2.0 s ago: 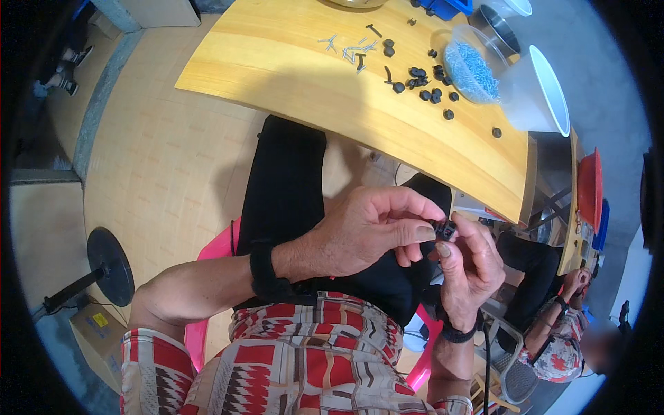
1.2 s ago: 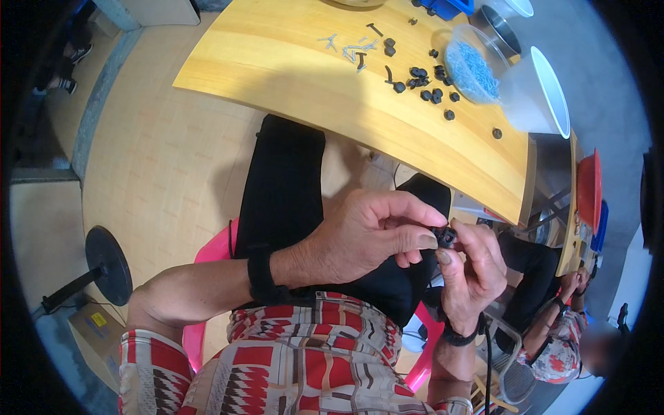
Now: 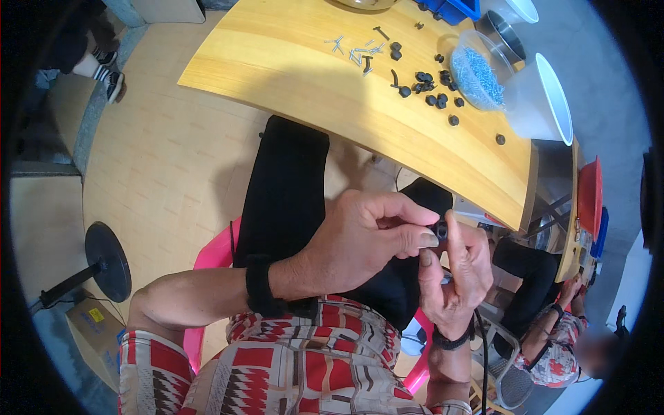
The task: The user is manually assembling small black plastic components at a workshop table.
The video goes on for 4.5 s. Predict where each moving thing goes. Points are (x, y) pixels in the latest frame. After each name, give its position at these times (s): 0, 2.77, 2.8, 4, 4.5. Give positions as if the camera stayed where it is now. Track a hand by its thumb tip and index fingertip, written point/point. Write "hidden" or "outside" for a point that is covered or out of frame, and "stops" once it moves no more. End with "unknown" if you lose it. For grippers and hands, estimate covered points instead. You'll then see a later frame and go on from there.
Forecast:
black plastic cap-and-stem assembly: (440, 231) (467, 212) (479, 203) hidden hidden
left hand: (423, 238)/(430, 221) (425, 221)/(426, 219) (421, 218)/(423, 217) (400, 193)/(403, 198) (390, 165)/(395, 165)
right hand: (430, 249)/(449, 212) (451, 219)/(460, 196) (469, 211)/(469, 192) (521, 97)/(522, 86) (449, 94)/(446, 85)

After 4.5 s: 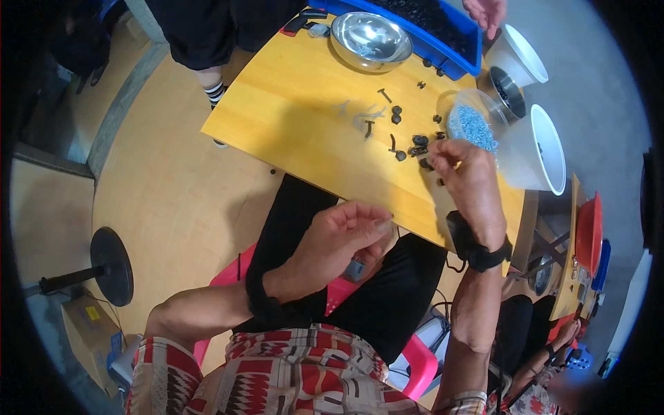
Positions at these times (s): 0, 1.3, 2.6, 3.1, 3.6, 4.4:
black plastic stem with round head: (400, 156) (388, 190) hidden (410, 210) (411, 217) (408, 211)
tiny light blue ring: hidden hidden (462, 150) (420, 209) (415, 220) (409, 212)
left hand: (382, 225)/(388, 223) (382, 190)/(390, 184) (387, 200)/(400, 193) (399, 214)/(407, 200) (401, 221)/(409, 210) (392, 212)/(408, 203)
right hand: (443, 156)/(441, 148) (468, 153)/(470, 142) (479, 152)/(464, 146) (429, 213)/(424, 199) (421, 228)/(424, 214) (449, 210)/(454, 189)

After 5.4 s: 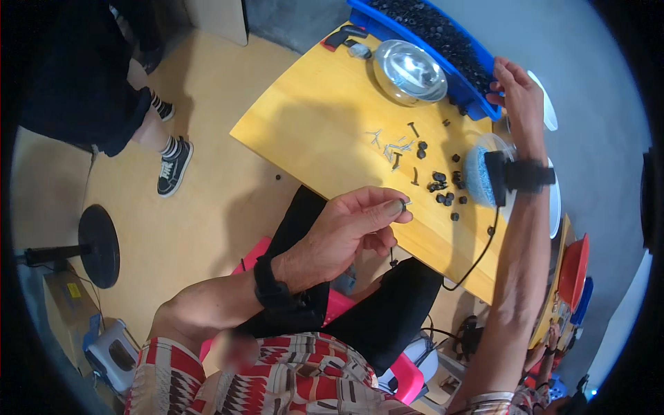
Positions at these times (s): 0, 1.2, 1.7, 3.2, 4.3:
black plastic stem with round head: (402, 204) hidden hidden hidden (405, 223)
handful of black plastic parts: hidden (454, 46) (466, 64) (429, 153) (430, 159)
left hand: (389, 205)/(401, 200) (384, 188)/(394, 187) (387, 194)/(396, 195) (391, 199)/(399, 195) (394, 224)/(404, 216)
right hand: (498, 64)/(493, 62) (445, 45)/(448, 45) (460, 61)/(457, 67) (436, 158)/(437, 140) (470, 239)/(474, 231)

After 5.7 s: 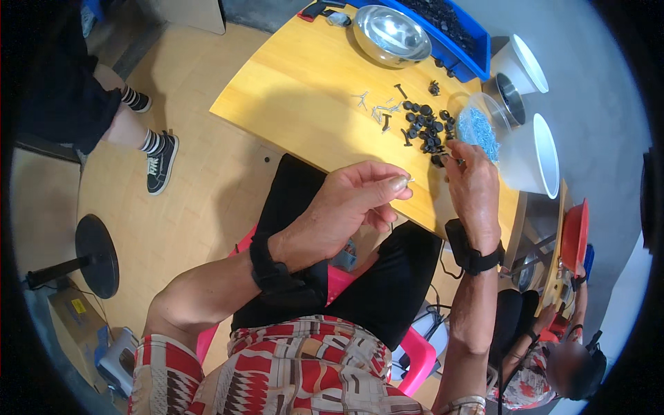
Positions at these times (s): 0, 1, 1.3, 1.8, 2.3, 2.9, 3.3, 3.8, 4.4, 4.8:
black plastic stem with round head: (406, 182) (407, 175) (407, 177) (418, 195) (436, 250) (440, 271) (442, 274) (443, 285) (441, 292) (441, 296)
tiny light blue ring: (411, 181) (413, 175) (412, 176) (423, 195) (434, 230) (444, 272) (446, 276) hidden hidden hidden
round black plastic cap: hidden hidden (448, 125) (440, 200) (447, 254) (452, 275) (455, 286) (455, 288) (447, 296) (449, 300)
left hand: (397, 180)/(405, 178) (399, 174)/(406, 173) (397, 177)/(405, 174) (409, 198)/(418, 187) (429, 251)/(437, 237) (430, 275)/(442, 256) (432, 277)/(445, 263) (437, 285)/(447, 274) (434, 293)/(446, 279) (432, 300)/(446, 283)
right hand: (452, 162)/(454, 150) (450, 135)/(448, 118) (443, 156)/(452, 125) (434, 213)/(444, 187) (434, 266)/(455, 243) (435, 287)/(459, 267) (437, 296)/(462, 277) (440, 297)/(462, 279) (431, 305)/(455, 289) (435, 307)/(457, 293)

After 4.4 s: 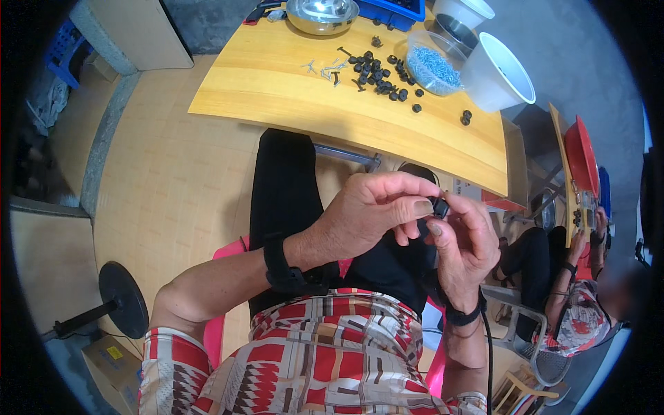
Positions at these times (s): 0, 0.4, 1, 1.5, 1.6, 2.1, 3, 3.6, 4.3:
black plastic stem with round head: (433, 206) (434, 210) (436, 215) (445, 212) (444, 212) (444, 213) (436, 213) (434, 211) (442, 219)
round black plastic cap: (441, 209) (446, 214) (452, 218) (456, 212) (455, 212) (453, 213) (445, 212) (442, 210) (454, 219)
left hand: (423, 206)/(435, 193) (424, 214)/(436, 197) (428, 221)/(438, 202) (434, 222)/(442, 200) (434, 221)/(440, 199) (432, 223)/(437, 203) (426, 218)/(435, 203) (426, 218)/(432, 202) (434, 228)/(441, 211)
right hand: (427, 224)/(446, 198) (434, 227)/(451, 203) (442, 229)/(457, 205) (455, 228)/(455, 196) (452, 227)/(455, 196) (446, 227)/(453, 198) (435, 231)/(451, 197) (436, 229)/(448, 196) (451, 228)/(461, 204)

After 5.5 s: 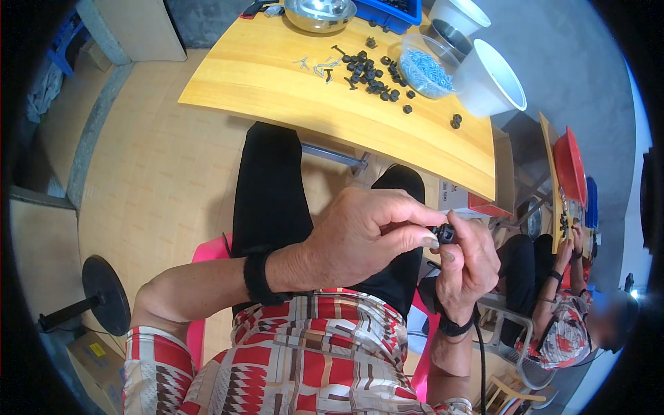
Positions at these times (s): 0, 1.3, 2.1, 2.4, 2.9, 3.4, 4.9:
black plastic stem with round head: (436, 233) (416, 214) (432, 230) (427, 220) (432, 221) (431, 219) hidden
round black plastic cap: (446, 234) (423, 215) (439, 226) (437, 223) (439, 221) (438, 221) hidden
left hand: (421, 236)/(436, 219) (412, 223)/(414, 209) (413, 210)/(413, 207) (410, 214)/(412, 211) (420, 225)/(423, 217) (421, 228)/(421, 217) (389, 166)/(391, 174)
right hand: (436, 243)/(452, 214) (410, 228)/(430, 195) (425, 230)/(437, 213) (426, 230)/(438, 210) (420, 233)/(439, 200) (414, 237)/(430, 200) (451, 87)/(450, 77)

